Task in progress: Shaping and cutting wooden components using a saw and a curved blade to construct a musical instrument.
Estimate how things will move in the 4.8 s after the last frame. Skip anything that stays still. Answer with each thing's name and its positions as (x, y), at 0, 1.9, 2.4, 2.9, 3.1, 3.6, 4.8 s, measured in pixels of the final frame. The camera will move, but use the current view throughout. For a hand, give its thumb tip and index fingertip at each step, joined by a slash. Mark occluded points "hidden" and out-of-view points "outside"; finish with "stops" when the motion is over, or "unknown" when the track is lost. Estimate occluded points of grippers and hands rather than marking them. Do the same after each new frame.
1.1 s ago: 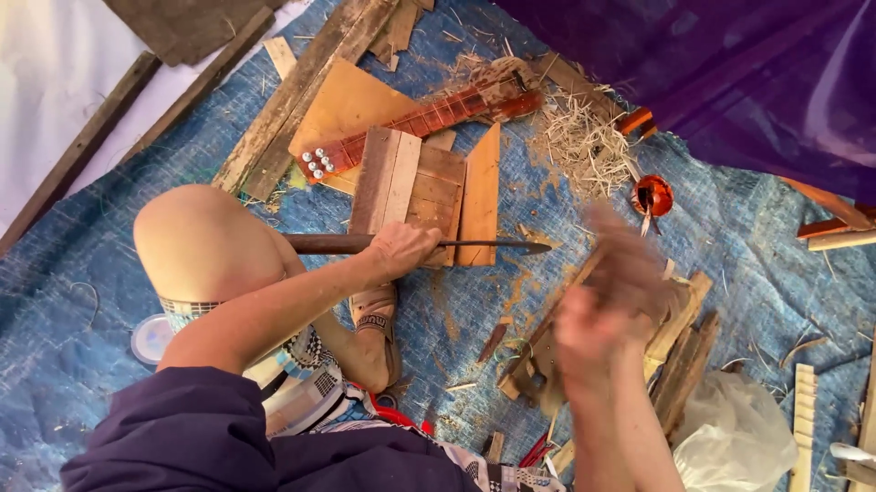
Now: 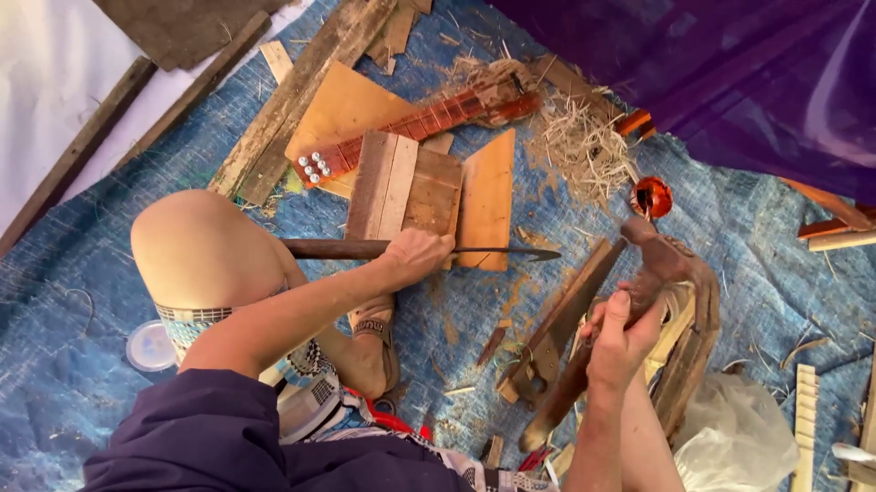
claw hammer: (623, 312) (749, 371) (602, 320) (538, 309) (645, 351) (561, 309) (476, 364)
long-handled curved blade: (418, 250) (418, 250) (422, 252) (419, 245) (426, 251) (432, 221) (501, 208)
left hand: (448, 255)/(437, 247) (454, 255)/(444, 251) (445, 252)/(447, 254) (456, 253)/(453, 253) (455, 252)/(449, 253) (452, 244)/(449, 232) (506, 215)/(496, 240)
right hand: (628, 290)/(625, 285) (761, 378)/(757, 335) (567, 292)/(598, 287) (647, 297)/(646, 290) (642, 334)/(646, 327) (546, 303)/(565, 292) (658, 297)/(643, 307)

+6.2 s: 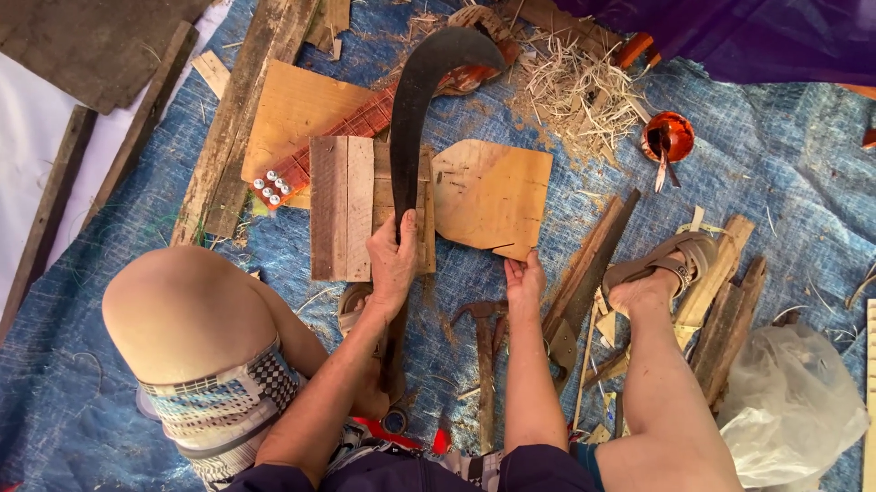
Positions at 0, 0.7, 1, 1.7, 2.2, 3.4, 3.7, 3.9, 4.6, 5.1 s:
long-handled curved blade: (404, 198) (404, 214) (418, 215) (545, 331) (570, 333) (569, 363) (569, 363) (580, 346) (638, 300) (571, 285)
rounded plywood board: (490, 197) (490, 197) (490, 197) (490, 197) (490, 197) (515, 253) (522, 255) (541, 210) (521, 193) (511, 197)
left hand: (410, 211)/(415, 244) (413, 208)/(421, 243) (430, 214)/(437, 246) (434, 227)/(429, 218) (388, 224)/(365, 194) (479, 254)/(478, 213) (525, 231)/(523, 229) (527, 210)/(525, 204) (506, 190)/(506, 184) (500, 187)/(497, 184)
right hand: (665, 257)/(644, 266) (655, 276)/(652, 283) (546, 283)/(549, 276) (525, 329)/(536, 334) (554, 329)/(578, 332) (554, 269)/(558, 272) (665, 289)/(658, 291) (601, 315)/(619, 312) (583, 333)/(584, 334) (704, 284)/(675, 278)

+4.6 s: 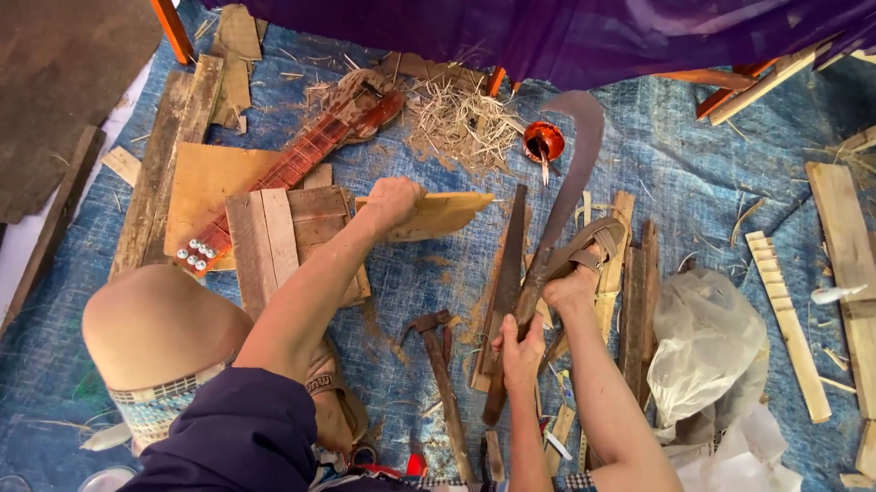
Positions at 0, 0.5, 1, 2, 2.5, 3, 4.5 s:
long-handled curved blade: (538, 273) (489, 282) (735, 305) (499, 287) (557, 291) (724, 305) (471, 278)
rounded plywood board: (428, 215) (420, 220) (420, 213) (432, 219) (434, 216) (429, 212) (420, 394)
left hand: (413, 214)/(413, 209) (408, 213)/(405, 211) (408, 212)/(405, 208) (411, 200)/(413, 202) (414, 208)/(414, 204) (409, 202)/(414, 202) (408, 334)/(413, 328)
right hand: (506, 318)/(510, 320) (597, 252)/(575, 255) (578, 299)/(628, 298) (483, 332)/(496, 324) (565, 276)/(556, 306) (613, 310)/(644, 295) (591, 232)/(568, 248)

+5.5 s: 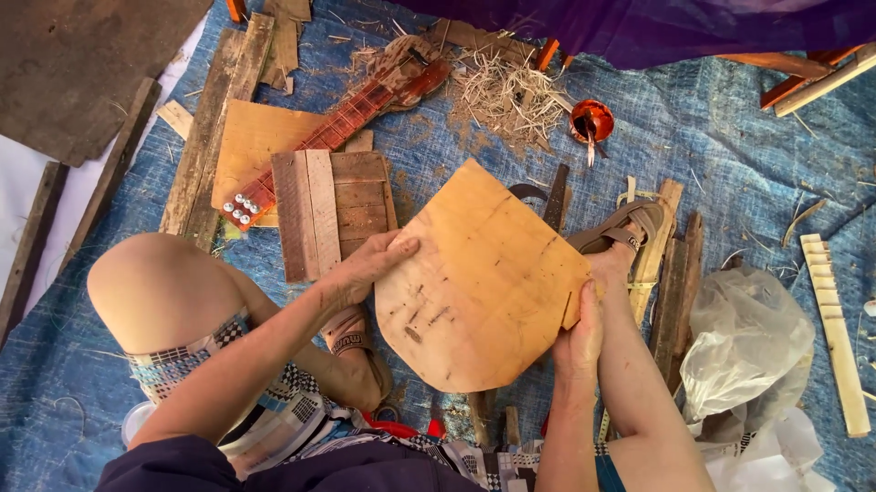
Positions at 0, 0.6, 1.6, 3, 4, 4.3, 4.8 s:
rounded plywood board: (476, 280) (461, 286) (470, 243) (387, 239) (315, 208) (334, 209) (388, 245)
small wooden plank stool: (334, 212) (334, 212) (334, 212) (334, 212) (376, 255) (405, 249) (406, 197)
left hand: (419, 239)/(421, 245) (395, 229)/(405, 231) (388, 239)/(370, 269) (350, 248)/(330, 239) (279, 232)/(270, 236) (294, 228)/(287, 232) (356, 251)/(346, 253)
right hand: (591, 281)/(577, 277) (606, 257)/(595, 246) (574, 307)/(555, 309) (463, 279)/(458, 279) (375, 245)/(391, 250) (430, 260)/(440, 264) (437, 261)/(430, 263)

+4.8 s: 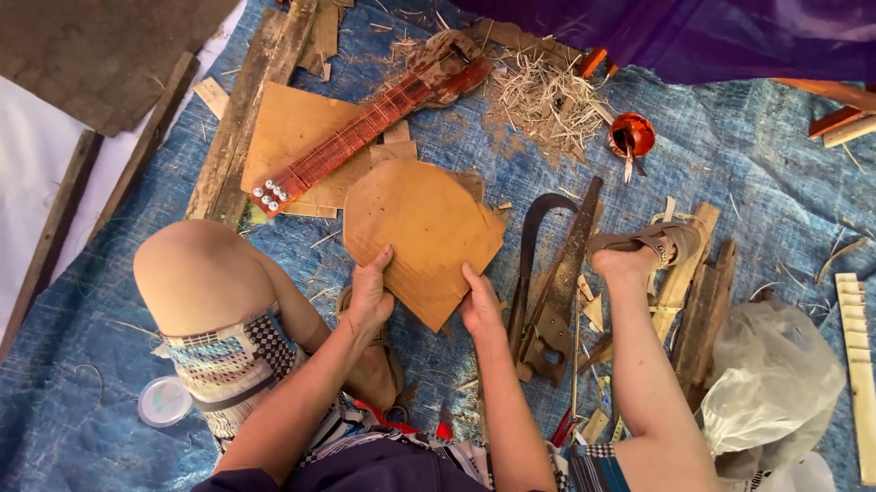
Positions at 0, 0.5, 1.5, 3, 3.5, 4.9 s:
long-handled curved blade: (521, 294) (521, 294) (521, 294) (523, 303) (517, 289) (473, 276)
rounded plywood board: (420, 239) (424, 250) (424, 254) (416, 231) (406, 230) (411, 176)
left hand: (388, 244)/(377, 244) (412, 332)/(445, 289) (412, 331)/(450, 289) (420, 272)/(450, 263) (413, 260)/(445, 252) (440, 153)/(438, 146)
right hand: (468, 260)/(460, 260) (468, 266)/(465, 269) (463, 279)/(463, 297) (510, 314)/(522, 313) (501, 313)/(504, 320) (468, 279)/(479, 254)

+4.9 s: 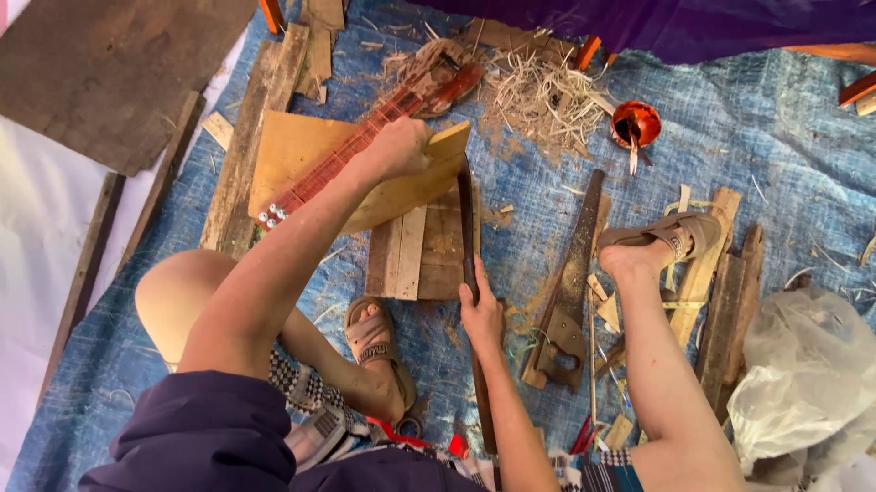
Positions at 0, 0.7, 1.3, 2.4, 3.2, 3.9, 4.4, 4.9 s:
long-handled curved blade: (471, 280) (491, 262) (471, 282) (527, 245) (599, 232) (482, 294) (536, 238) (533, 241)
rounded plywood board: (404, 184) (403, 184) (412, 183) (421, 174) (412, 184) (413, 185) (403, 196) (405, 188)
right hand: (468, 284)/(479, 258) (485, 274)/(504, 245) (463, 292)/(476, 263) (505, 265)/(539, 238) (536, 261)/(591, 235) (484, 277)/(516, 240) (495, 276)/(533, 239) (498, 282)/(534, 245)

